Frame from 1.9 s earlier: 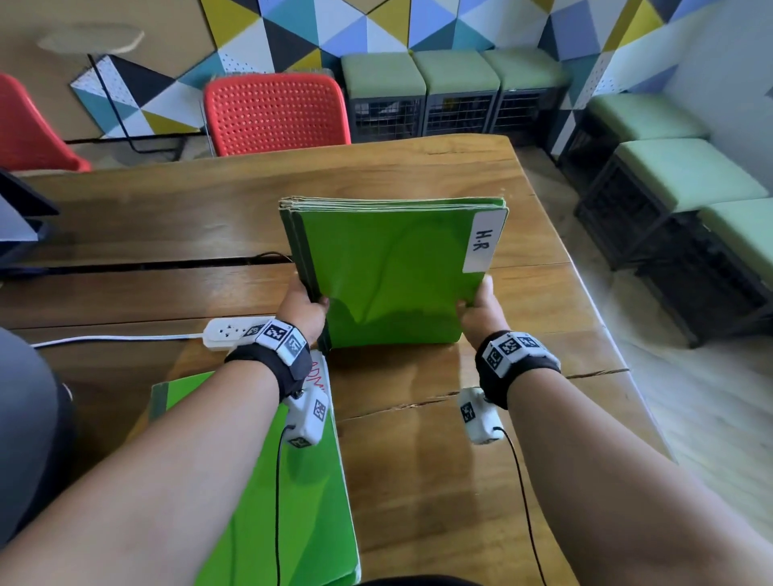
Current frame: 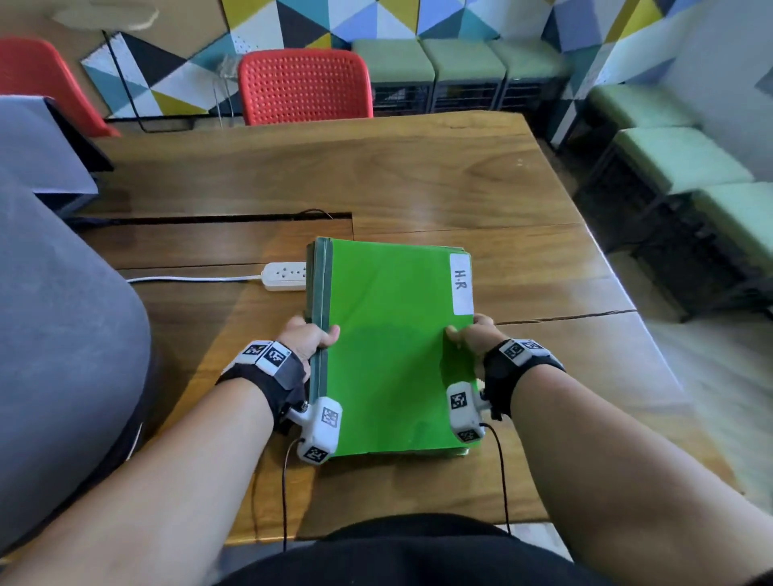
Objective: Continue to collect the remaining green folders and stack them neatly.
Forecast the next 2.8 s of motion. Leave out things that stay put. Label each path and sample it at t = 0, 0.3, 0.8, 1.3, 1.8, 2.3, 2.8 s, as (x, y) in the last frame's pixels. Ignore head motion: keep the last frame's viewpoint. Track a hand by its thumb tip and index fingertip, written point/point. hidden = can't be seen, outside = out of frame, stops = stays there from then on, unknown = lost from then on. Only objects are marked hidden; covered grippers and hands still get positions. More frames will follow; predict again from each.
green folder stack labeled H.R: (391, 346) (414, 234) (420, 256) (389, 260) (446, 299) (541, 349) (562, 317)
left hand: (334, 343)/(317, 337) (354, 257)/(339, 244) (370, 276)/(337, 238) (338, 281)/(319, 274) (405, 288)/(369, 279) (510, 329)/(465, 328) (532, 300)/(496, 303)
right hand: (440, 332)/(463, 319) (479, 243)/(493, 212) (480, 275)/(487, 226) (452, 281)/(456, 245) (513, 300)/(521, 286) (606, 346)/(602, 343) (618, 311)/(615, 306)

